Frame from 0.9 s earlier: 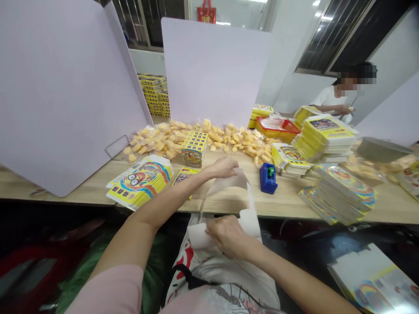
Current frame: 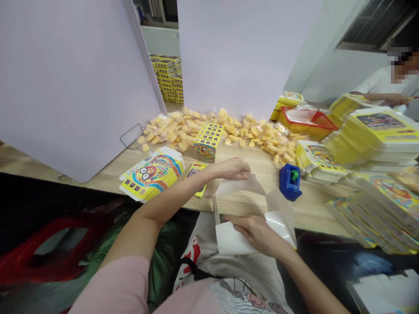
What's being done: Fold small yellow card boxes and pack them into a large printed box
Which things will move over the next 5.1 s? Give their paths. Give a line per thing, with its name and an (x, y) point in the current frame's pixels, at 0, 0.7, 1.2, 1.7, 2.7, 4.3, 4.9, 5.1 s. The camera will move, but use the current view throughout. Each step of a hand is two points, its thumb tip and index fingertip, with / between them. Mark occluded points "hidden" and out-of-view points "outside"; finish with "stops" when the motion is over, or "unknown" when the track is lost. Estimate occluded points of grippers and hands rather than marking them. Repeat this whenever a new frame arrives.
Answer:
large printed display box with white interior: (250, 218) (242, 218) (241, 228) (244, 236) (240, 250) (276, 195) (246, 178) (246, 178)
left hand: (249, 178)/(242, 181) (241, 160)/(240, 168) (220, 211)/(210, 192) (221, 219)/(215, 199) (223, 229)/(225, 208) (244, 242)/(244, 240) (194, 151)/(199, 158) (188, 143)/(203, 156)
right hand: (236, 225)/(225, 221) (230, 212)/(225, 211) (230, 221)/(229, 215) (249, 235)/(246, 230) (269, 237)/(261, 225) (285, 231)/(273, 233) (228, 132)/(226, 128) (205, 121)/(211, 125)

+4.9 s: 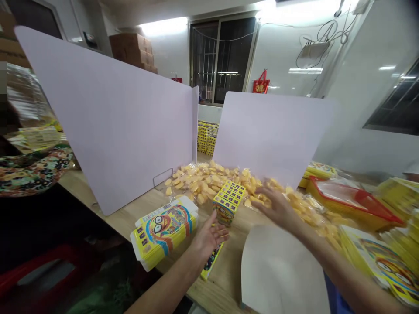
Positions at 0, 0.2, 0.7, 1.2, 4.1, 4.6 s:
stack of small yellow card boxes: (228, 202) (229, 202) (241, 192) outside (254, 224) (254, 224)
left hand: (216, 211)/(219, 219) (211, 198)/(222, 214) (233, 201)/(237, 200) outside unknown
right hand: (255, 202)/(253, 196) (232, 179)/(237, 183) (248, 178)/(249, 181) (370, 290)/(351, 272) unknown

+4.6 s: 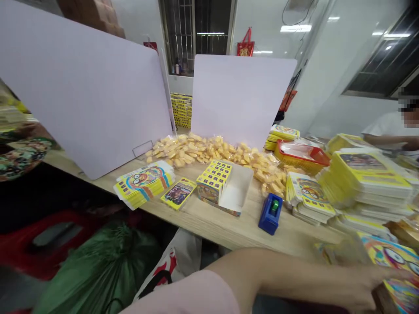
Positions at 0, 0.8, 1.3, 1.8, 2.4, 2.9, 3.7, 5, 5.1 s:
stack of small yellow card boxes: (336, 232) (258, 185) (255, 179) (251, 179) (243, 180) (243, 176) (233, 180) (234, 178) (235, 177)

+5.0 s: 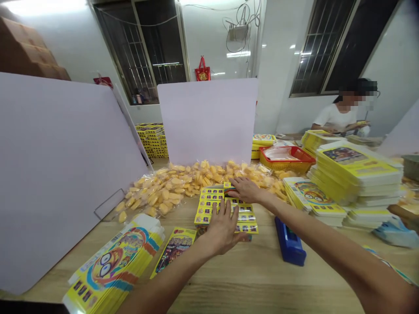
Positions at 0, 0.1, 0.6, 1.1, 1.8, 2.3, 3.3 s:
left hand: (249, 233)/(238, 206) (249, 233)/(240, 207) (249, 233)/(239, 205) (251, 235)/(240, 206) (250, 232)/(238, 205) (249, 232)/(239, 204) (220, 197)/(217, 189)
right hand: (230, 193)/(229, 180) (231, 196)/(230, 183) (230, 196)/(229, 184) (219, 185)/(219, 181) (224, 191)/(229, 189) (223, 192)/(228, 189) (226, 202)/(230, 189)

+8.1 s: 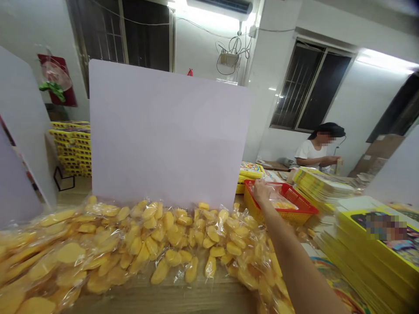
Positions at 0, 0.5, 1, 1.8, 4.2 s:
clear plastic bag: (270, 193) (269, 191) (263, 198) (170, 304) (229, 253)
right hand: (255, 185)/(256, 184) (270, 182)/(270, 183) (272, 172)/(268, 176) (200, 263)/(206, 216) (285, 231)/(287, 229)

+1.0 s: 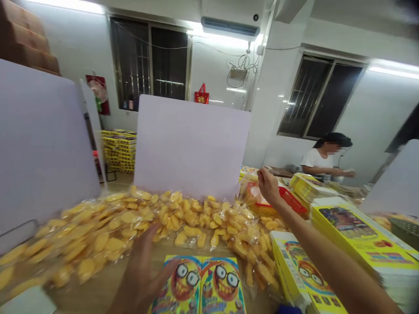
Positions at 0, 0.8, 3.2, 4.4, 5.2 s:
clear plastic bag: (253, 192) (195, 230) (227, 225) (209, 254) outside
left hand: (173, 252)/(160, 226) (175, 220)/(168, 233) (191, 210)/(191, 212) (187, 235)/(185, 240) (192, 263)/(193, 264)
right hand: (259, 174)/(257, 177) (209, 219)/(213, 196) (272, 221)/(274, 220) (235, 227)/(233, 226) (233, 270)/(227, 267)

